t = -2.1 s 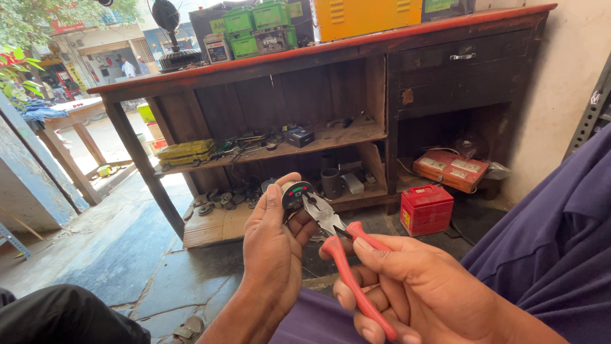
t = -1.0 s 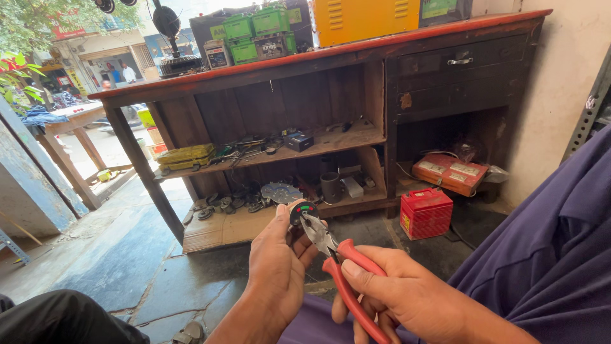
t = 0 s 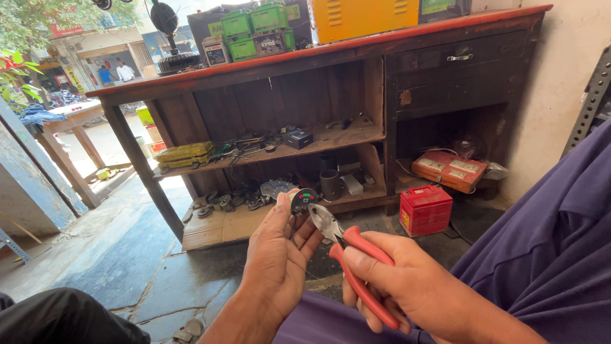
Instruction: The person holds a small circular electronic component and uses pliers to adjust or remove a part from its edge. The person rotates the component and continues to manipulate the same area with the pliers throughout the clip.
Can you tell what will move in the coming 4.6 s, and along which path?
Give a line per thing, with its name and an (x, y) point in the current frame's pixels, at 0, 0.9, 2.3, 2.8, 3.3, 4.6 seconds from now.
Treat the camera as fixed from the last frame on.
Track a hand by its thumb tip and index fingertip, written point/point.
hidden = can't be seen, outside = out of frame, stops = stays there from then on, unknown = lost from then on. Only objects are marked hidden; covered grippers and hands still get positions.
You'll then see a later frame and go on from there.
small round black gauge: (303, 201) (352, 224) (376, 205) (375, 198) (367, 197) (371, 214)
red-handled pliers: (349, 251) (360, 249) (329, 265) (338, 271) (338, 270) (325, 259)
left hand: (280, 198)/(299, 198) (315, 206)/(358, 218) (327, 202)/(354, 217) (348, 211)/(374, 210) (350, 213)/(368, 198) (361, 223)/(363, 205)
right hand: (349, 255)/(351, 273) (345, 256)/(349, 229) (373, 222)/(375, 190) (382, 206)/(397, 180) (387, 212)/(380, 200) (386, 225)/(385, 224)

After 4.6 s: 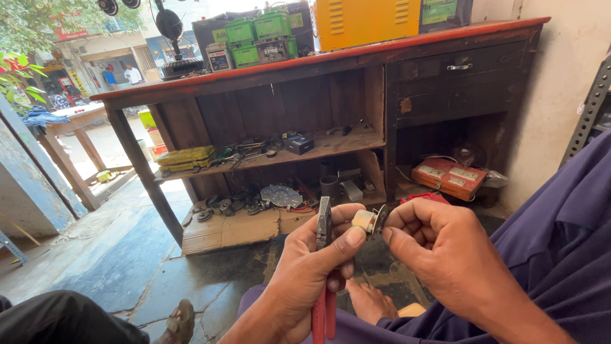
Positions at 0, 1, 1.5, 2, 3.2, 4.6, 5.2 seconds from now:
small round black gauge: (371, 221) (366, 221) (369, 224) (368, 218) (363, 214) (291, 190) (300, 195)
red-handled pliers: (325, 266) (325, 274) (321, 267) (324, 264) (325, 269) (352, 247) (344, 264)
left hand: (361, 230)/(363, 212) (352, 226)/(364, 221) (360, 234)/(360, 215) (356, 227)/(358, 211) (346, 219)/(358, 222) (270, 197)/(287, 177) (280, 199)/(297, 172)
right hand: (385, 232)/(385, 231) (380, 240)/(386, 226) (388, 226)/(384, 246) (380, 223)/(379, 238) (373, 240)/(381, 231) (351, 247)/(327, 248) (350, 258)/(324, 272)

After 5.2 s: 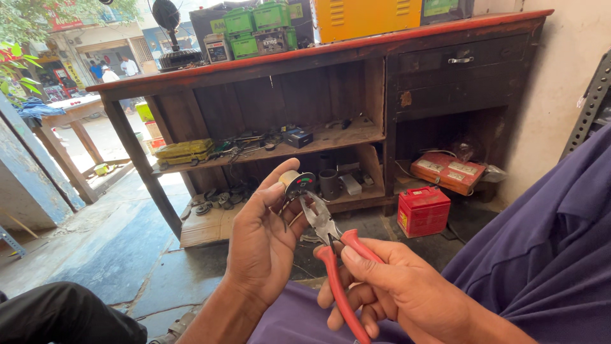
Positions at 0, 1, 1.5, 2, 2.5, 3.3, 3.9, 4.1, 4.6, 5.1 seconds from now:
left hand: (278, 188)/(295, 162) (280, 188)/(300, 165) (283, 189)/(303, 169) (278, 191)/(300, 169) (281, 191)/(305, 168) (286, 180)/(306, 170) stops
right hand: (348, 247)/(322, 261) (354, 244)/(327, 257) (352, 250)/(339, 262) (354, 247)/(332, 262) (353, 245)/(331, 259) (352, 251)/(342, 269) (348, 248)/(337, 261) (351, 249)/(339, 261) (347, 245)/(331, 264) (351, 246)/(338, 263)

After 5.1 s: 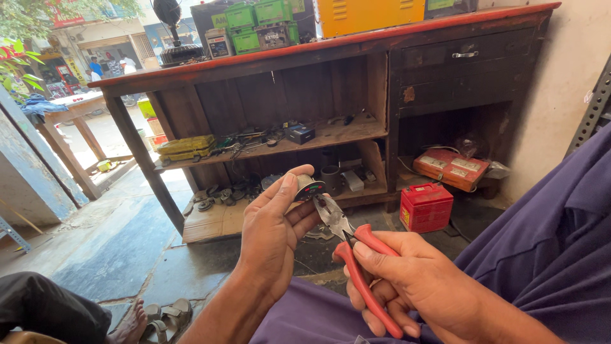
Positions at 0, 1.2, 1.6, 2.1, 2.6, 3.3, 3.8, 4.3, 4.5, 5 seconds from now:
right hand: (356, 241)/(343, 259) (353, 268)/(362, 257) (352, 246)/(339, 254) (359, 236)/(335, 257) (358, 245)/(345, 256) (350, 251)/(337, 264) (359, 240)/(335, 256) (360, 240)/(344, 260) (358, 242)/(345, 260) (354, 240)/(333, 256)

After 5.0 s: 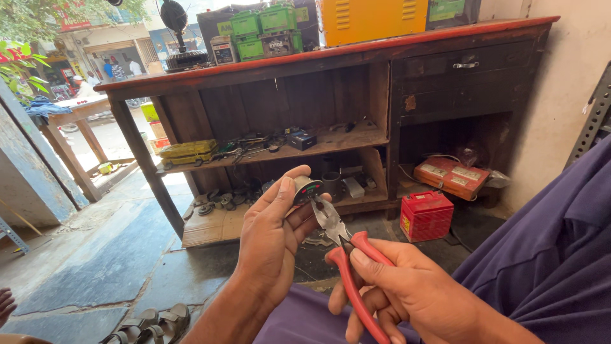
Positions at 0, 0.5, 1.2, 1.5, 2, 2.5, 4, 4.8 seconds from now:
right hand: (354, 247)/(333, 262) (362, 243)/(330, 257) (363, 245)/(337, 259) (362, 250)/(349, 264) (354, 247)/(341, 262) (363, 240)/(334, 256) (361, 244)/(334, 261) (363, 245)/(342, 263)

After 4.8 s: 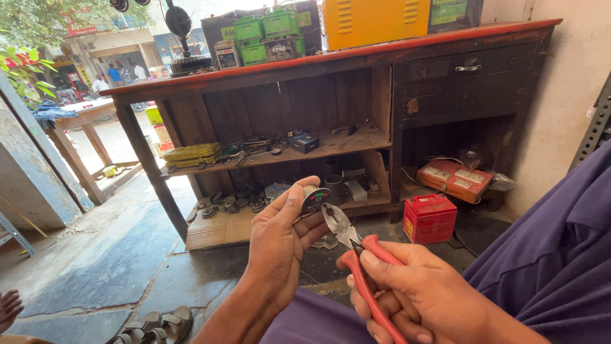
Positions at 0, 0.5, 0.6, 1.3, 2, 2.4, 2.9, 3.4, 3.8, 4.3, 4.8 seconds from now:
left hand: (296, 187)/(319, 181) (301, 191)/(322, 189) (300, 193)/(319, 189) (298, 189)/(320, 182) (302, 191)/(323, 185) (306, 195)/(325, 191) (298, 194)/(319, 190) (298, 194)/(320, 188) (298, 193)/(320, 189) (297, 196)/(319, 189) (300, 191)/(321, 187)
right hand: (366, 249)/(346, 267) (357, 262)/(348, 274) (355, 258)/(347, 268) (367, 246)/(344, 264) (360, 253)/(348, 269) (369, 280)/(380, 295) (359, 256)/(347, 271) (364, 247)/(347, 267) (360, 257)/(346, 270) (361, 246)/(340, 265) (366, 251)/(348, 270)

